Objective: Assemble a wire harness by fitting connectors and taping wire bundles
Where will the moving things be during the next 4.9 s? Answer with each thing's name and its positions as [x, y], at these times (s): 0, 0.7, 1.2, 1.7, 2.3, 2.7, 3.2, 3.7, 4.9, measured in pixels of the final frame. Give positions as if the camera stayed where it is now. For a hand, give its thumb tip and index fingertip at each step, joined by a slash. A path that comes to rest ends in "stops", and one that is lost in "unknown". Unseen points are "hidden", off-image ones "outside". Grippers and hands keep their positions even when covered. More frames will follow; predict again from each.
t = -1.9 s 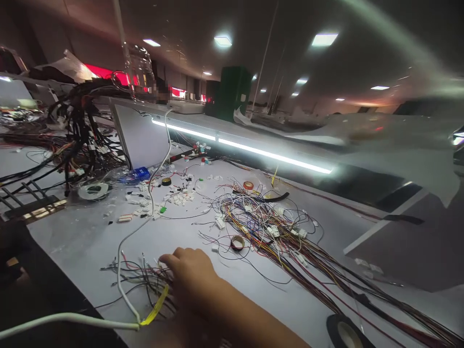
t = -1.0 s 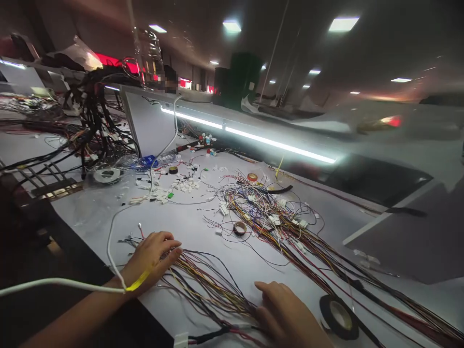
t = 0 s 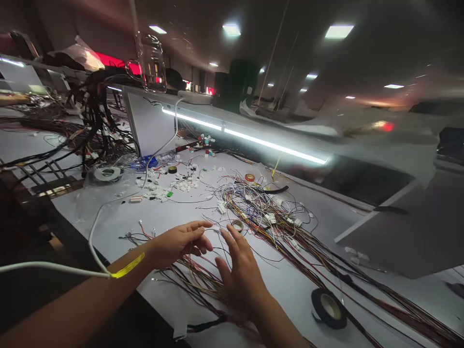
multicolored wire harness: [203, 280] [208, 279] [217, 281] [231, 276] [237, 288] [225, 286] [245, 278] [248, 300] [230, 287]
left hand: [206, 229]/[215, 228] [213, 232]/[211, 239] [192, 224]/[184, 211] [219, 342]/[216, 322] [166, 241]/[170, 232] [161, 236]/[163, 238] [221, 299]/[230, 293] [230, 298]/[235, 278] [213, 253]/[206, 250]
right hand: [223, 259]/[221, 233] [220, 242]/[213, 238] [235, 232]/[244, 213] [246, 310]/[237, 293] outside/[228, 342] [238, 332]/[233, 338] [251, 307]/[247, 293] [275, 281]/[265, 272] unknown

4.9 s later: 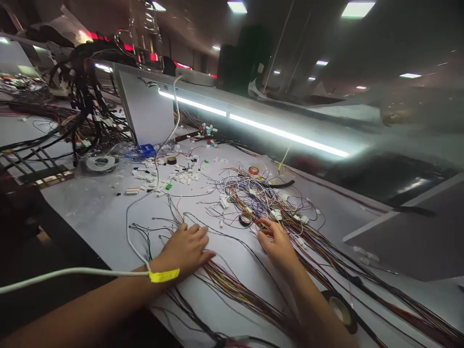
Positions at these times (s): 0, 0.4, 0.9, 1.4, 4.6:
multicolored wire harness: [232, 288] [217, 276] [218, 282] [214, 284] [200, 269]
left hand: [214, 251]/[207, 247] [174, 215]/[174, 205] [203, 265]/[200, 262] [180, 248]/[185, 229] [139, 223]/[152, 223]

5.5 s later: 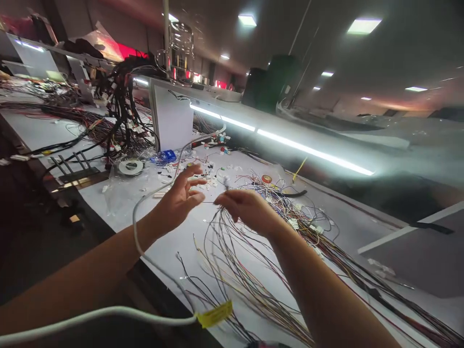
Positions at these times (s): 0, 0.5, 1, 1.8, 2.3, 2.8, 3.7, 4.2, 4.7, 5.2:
multicolored wire harness: [243, 276] [280, 276] [304, 283] [350, 292] [387, 324] [392, 326] [391, 314] [348, 304] [364, 313] [349, 310]
left hand: [200, 196]/[204, 173] [211, 199]/[217, 196] [235, 222]/[237, 210] [290, 226]/[289, 227] [294, 269]/[296, 262] [295, 279]/[288, 279] unknown
right hand: [215, 205]/[218, 216] [303, 193]/[290, 195] [378, 208]/[358, 206] [431, 256]/[406, 248] outside unknown

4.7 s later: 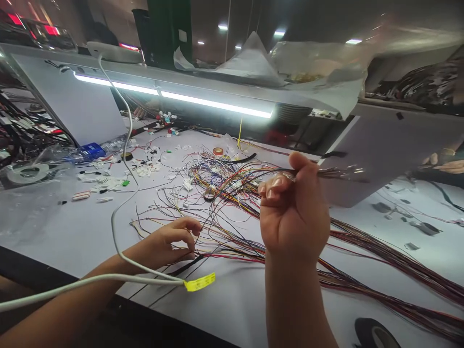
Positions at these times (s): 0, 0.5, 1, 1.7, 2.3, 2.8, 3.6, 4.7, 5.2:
multicolored wire harness: [236, 242] [234, 243] [235, 239] [229, 241] [215, 240] [200, 238] [207, 242] [129, 225] [119, 228]
left hand: [194, 253]/[190, 255] [206, 239]/[204, 238] [190, 230]/[184, 237] [193, 253]/[190, 263] [186, 246]/[193, 225] [157, 203]/[160, 198] [187, 197]/[195, 202] [101, 194]/[109, 182] [103, 189]/[115, 197]
right hand: [310, 166]/[293, 159] [304, 166]/[286, 161] [349, 164]/[339, 163] [313, 166]/[295, 162] [259, 173]/[240, 172] [218, 179]/[208, 180] [221, 182]/[212, 182] [102, 199]/[101, 205] [93, 200]/[101, 207]

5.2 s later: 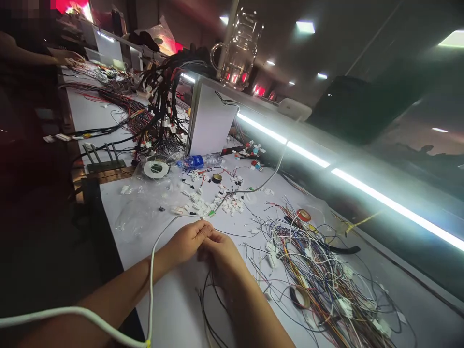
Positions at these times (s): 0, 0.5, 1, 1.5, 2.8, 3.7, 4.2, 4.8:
multicolored wire harness: [214, 300] [226, 286] [237, 290] [232, 284] [247, 288] [249, 291] [249, 293] [249, 295]
small white connector: hidden hidden hidden [214, 199] [240, 227] [237, 230] [242, 231] [241, 232]
left hand: [211, 226]/[213, 237] [223, 222]/[221, 233] [225, 217]/[229, 218] [215, 204]/[218, 200] [242, 227]/[240, 231] [236, 223]/[235, 225] [240, 228]/[238, 227] [242, 230]/[239, 228]
right hand: [200, 236]/[200, 245] [216, 233]/[215, 243] [232, 227]/[227, 237] [234, 226]/[227, 228] [242, 230]/[241, 232] [245, 232]/[246, 241] stops

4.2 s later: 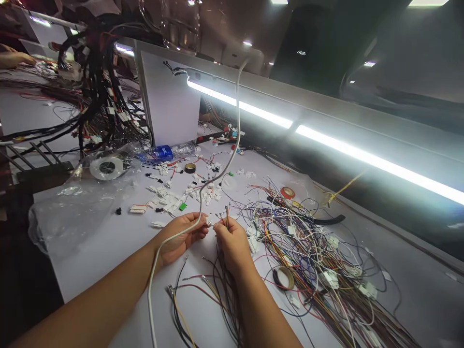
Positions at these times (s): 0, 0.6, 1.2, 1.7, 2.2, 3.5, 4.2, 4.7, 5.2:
multicolored wire harness: [220, 290] [219, 293] [220, 294] [219, 297] [223, 298] [223, 301] [221, 296] stops
small white connector: [210, 222] [210, 223] [206, 225] [206, 230] [210, 223] [208, 221] [194, 212] [206, 221] [204, 223]
left hand: [207, 220]/[207, 218] [209, 221]/[209, 219] [207, 218]/[206, 219] [208, 218]/[205, 220] [210, 221]/[208, 219] [207, 217]/[208, 218] [200, 211]/[197, 210] [207, 217]/[207, 216] [206, 217]/[208, 221]
right hand: [216, 225]/[219, 231] [215, 226]/[218, 233] [211, 227]/[212, 230] [212, 228]/[210, 231] [218, 219]/[216, 221] [212, 228]/[211, 229] [215, 226]/[212, 230] [209, 226]/[203, 229] [213, 226]/[211, 230]

